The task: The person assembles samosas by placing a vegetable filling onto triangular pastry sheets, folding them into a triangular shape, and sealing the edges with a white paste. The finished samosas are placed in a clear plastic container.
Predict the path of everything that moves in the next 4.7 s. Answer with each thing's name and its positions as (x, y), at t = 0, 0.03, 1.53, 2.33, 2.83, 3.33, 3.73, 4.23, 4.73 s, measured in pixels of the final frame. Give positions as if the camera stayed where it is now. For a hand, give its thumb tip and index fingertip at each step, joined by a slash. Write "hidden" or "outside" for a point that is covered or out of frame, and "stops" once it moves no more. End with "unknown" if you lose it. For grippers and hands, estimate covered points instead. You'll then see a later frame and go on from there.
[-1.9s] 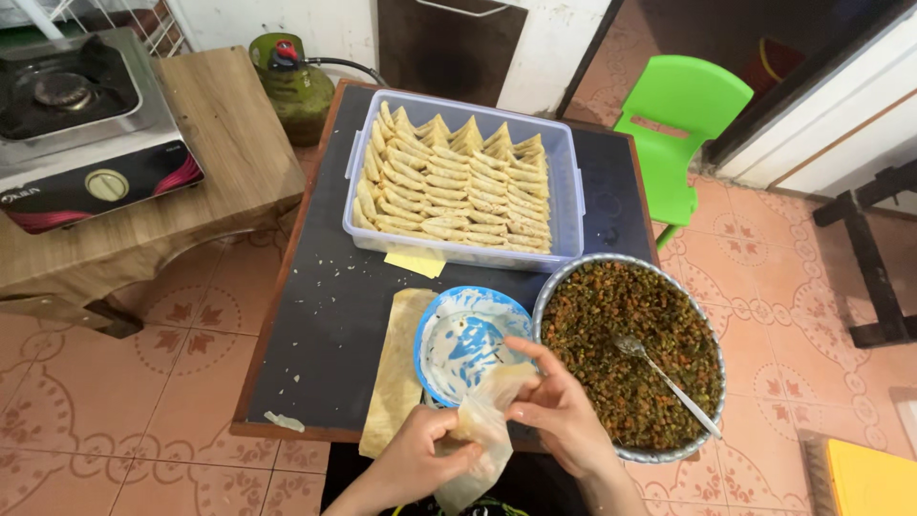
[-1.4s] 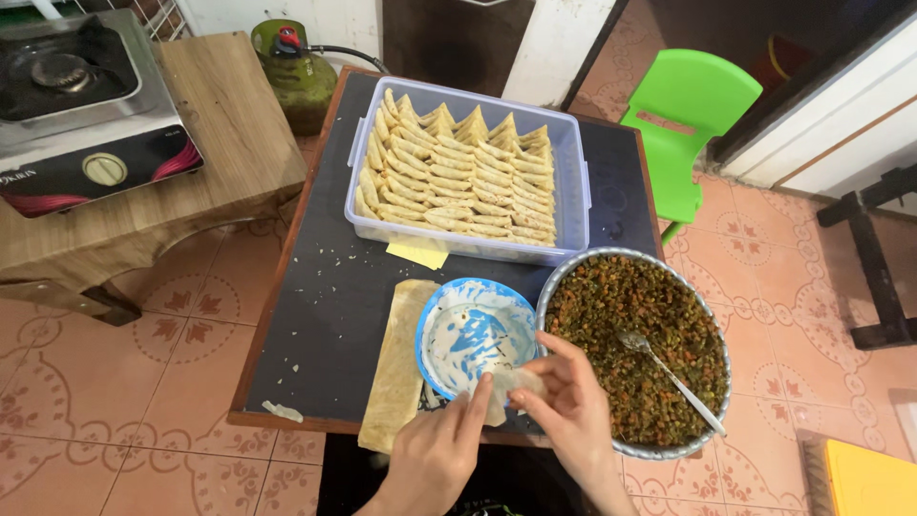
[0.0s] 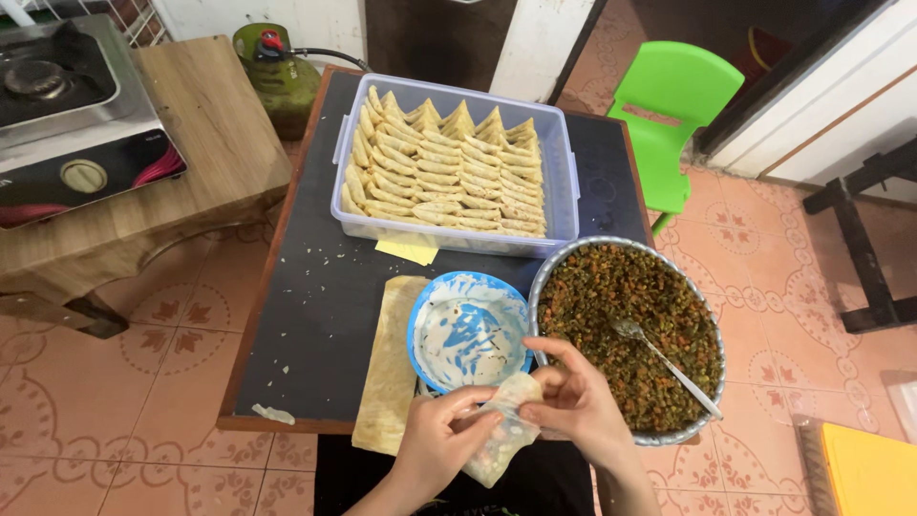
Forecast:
thin pastry sheet (samosa wrapper): (503, 424) (504, 426) (499, 429) (478, 422) (483, 412) (501, 394) (515, 461) (470, 378) (475, 366)
metal spoon: (666, 364) (666, 364) (666, 364) (666, 364) (666, 364) (666, 364) (666, 364) (661, 369) (625, 373)
left hand: (496, 419)/(501, 397) (495, 418)/(500, 397) (472, 408)/(468, 357) (447, 410)/(480, 390) (447, 399)/(481, 388) (466, 368)/(494, 370) (498, 469)/(528, 431) (445, 401)/(444, 355) (451, 385)/(451, 345)
right hand: (523, 414)/(524, 345) (523, 415)/(526, 345) (523, 455)/(550, 368) (522, 405)/(557, 376) (496, 444)/(519, 374) (525, 404)/(568, 365) (551, 464)/(567, 382) (691, 400)/(687, 382) (657, 387)/(656, 391)

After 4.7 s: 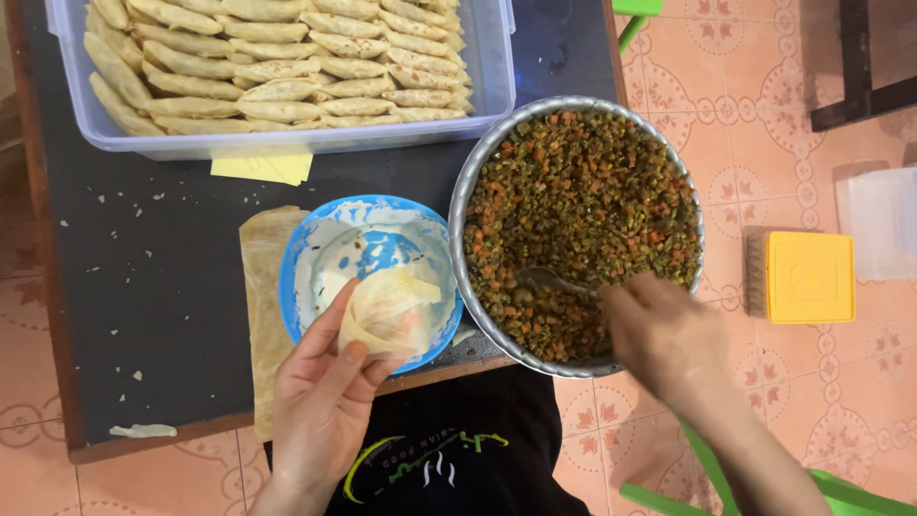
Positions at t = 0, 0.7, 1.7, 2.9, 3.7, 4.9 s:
thin pastry sheet (samosa wrapper): (390, 311) (476, 303) (560, 260) (470, 252) (459, 274) (440, 249)
metal spoon: (580, 291) (604, 294) (662, 297) (625, 264) stops
left hand: (358, 347)/(354, 288) (448, 320)/(455, 275) (526, 283)/(533, 234) (443, 272)/(454, 222) (436, 278)/(448, 239) (423, 257)/(430, 222)
right hand: (620, 297)/(618, 302) (642, 297)/(638, 284) (664, 287)/(667, 265) (498, 289)/(505, 252) (499, 296)/(507, 235) (498, 276)/(522, 213)

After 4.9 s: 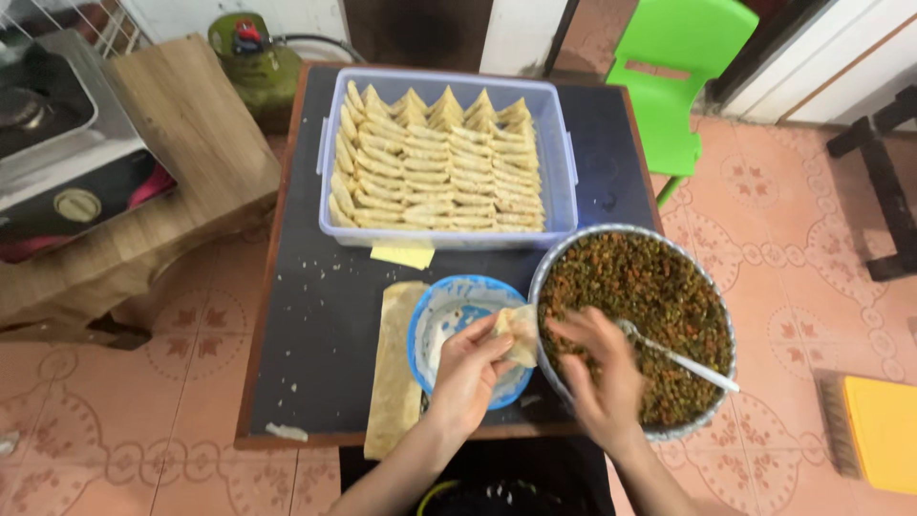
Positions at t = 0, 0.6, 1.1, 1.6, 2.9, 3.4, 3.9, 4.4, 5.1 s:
thin pastry sheet (samosa wrapper): (519, 334) (523, 386) (513, 371) (514, 384) (467, 378) (490, 401) (516, 432) (496, 429) (462, 379)
left hand: (506, 338)/(512, 314) (507, 353)/(509, 331) (489, 346)/(511, 326) (507, 365)/(490, 303) (462, 398)/(476, 376) (476, 422)/(498, 419) (499, 437)/(523, 424) (473, 413)/(485, 423) (471, 392)/(467, 359)
right hand: (565, 357)/(584, 308) (545, 410)/(622, 356) (513, 411)/(570, 400) (518, 384)/(552, 317) (507, 388)/(492, 366) (533, 374)/(545, 332) (519, 413)/(506, 363) (507, 431)/(536, 372) (618, 368)/(591, 343)

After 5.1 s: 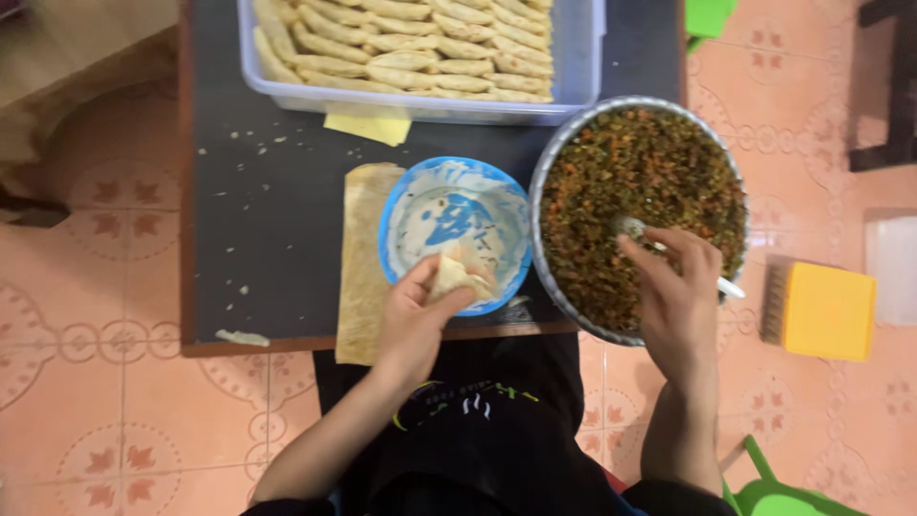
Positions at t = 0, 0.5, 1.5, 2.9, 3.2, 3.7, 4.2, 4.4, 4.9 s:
thin pastry sheet (samosa wrapper): (460, 277) (424, 268) (474, 322) (470, 313) (467, 313) (468, 321) (443, 316) (452, 319) (453, 327)
left hand: (470, 290)/(466, 254) (433, 273)/(429, 247) (489, 340)/(494, 307) (467, 317)/(477, 292) (462, 309)/(473, 294) (472, 325)/(475, 298) (420, 296)/(437, 254) (428, 297)/(441, 248) (454, 339)/(430, 224)
right hand: (641, 272)/(617, 243) (487, 332)/(472, 276) (507, 299)/(524, 269) (508, 298)/(477, 289) (511, 318)/(486, 312) (495, 312)/(515, 282) (503, 320)/(524, 302) (486, 327)/(511, 284) (478, 315)/(472, 248)

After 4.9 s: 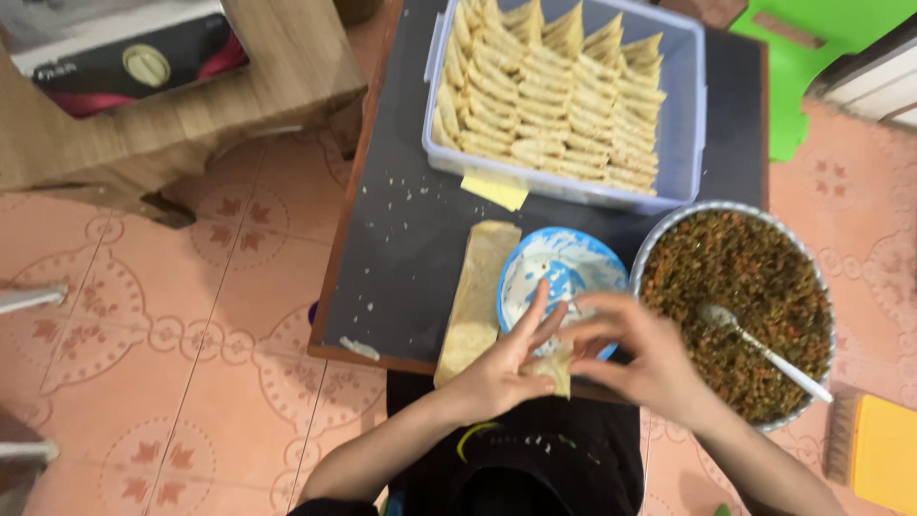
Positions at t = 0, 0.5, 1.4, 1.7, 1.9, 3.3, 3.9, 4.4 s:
thin pastry sheet (samosa wrapper): (552, 371) (635, 53) hidden hidden hidden hidden hidden hidden
thin pastry sheet (samosa wrapper): hidden hidden (469, 297) (470, 316) (491, 276) (605, 431) (617, 436) (585, 398)
left hand: (549, 384)/(542, 277) (459, 391)/(458, 365) (432, 380)/(436, 368) (445, 392)/(430, 349) (441, 396)/(441, 370) (584, 433)/(597, 400) (589, 416)/(597, 353) (560, 387)/(593, 376)
right hand: (575, 364)/(581, 303) (670, 42)/(686, 15) (507, 407)/(497, 379) (470, 375)/(471, 354) (506, 291)/(528, 261) (657, 414)/(701, 354) (646, 452)/(678, 378) (621, 413)/(681, 377)

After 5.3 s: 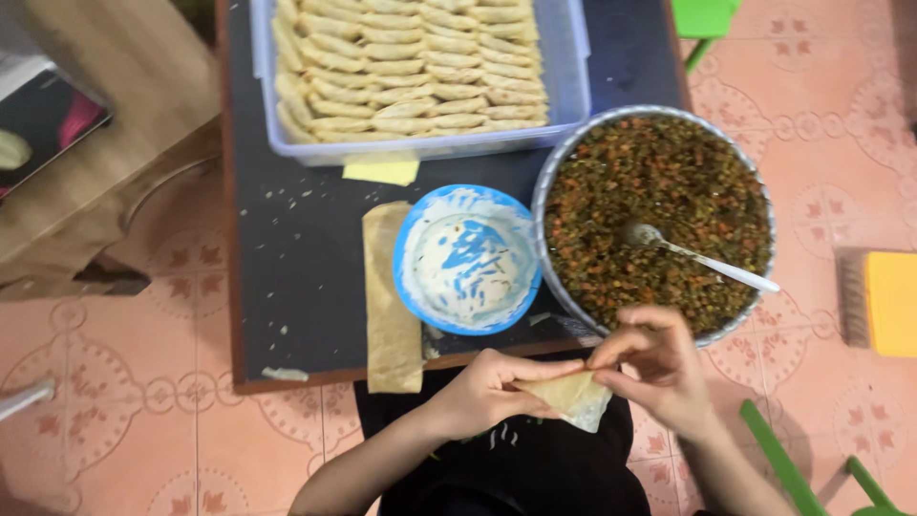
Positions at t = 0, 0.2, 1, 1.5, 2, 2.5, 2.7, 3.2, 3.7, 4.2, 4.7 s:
thin pastry sheet (samosa wrapper): (573, 396) (584, 376) (516, 291) (632, 278) (642, 268) (655, 287) (654, 304) (618, 306) (560, 379) (525, 378) (425, 352)
metal spoon: (704, 259) (698, 259) (674, 272) (711, 283) (753, 290) (702, 260) stops
left hand: (547, 408)/(579, 361) (555, 401)/(580, 349) (494, 309)/(494, 264) (615, 274)/(613, 240) (607, 279)/(620, 241) (625, 315)/(633, 275) (627, 317)/(636, 280) (594, 304)/(602, 277) (552, 326)/(563, 301) (501, 374)/(484, 310) (404, 361)/(432, 368)
right hand: (612, 372)/(636, 316) (724, 283)/(754, 243) (706, 264)/(711, 236) (762, 299)/(795, 277) (763, 292)/(794, 262) (677, 357)/(708, 298) (683, 348)/(685, 288) (680, 373)/(760, 330) (592, 412)/(698, 370) (527, 387)/(549, 316) (502, 329)/(450, 310)

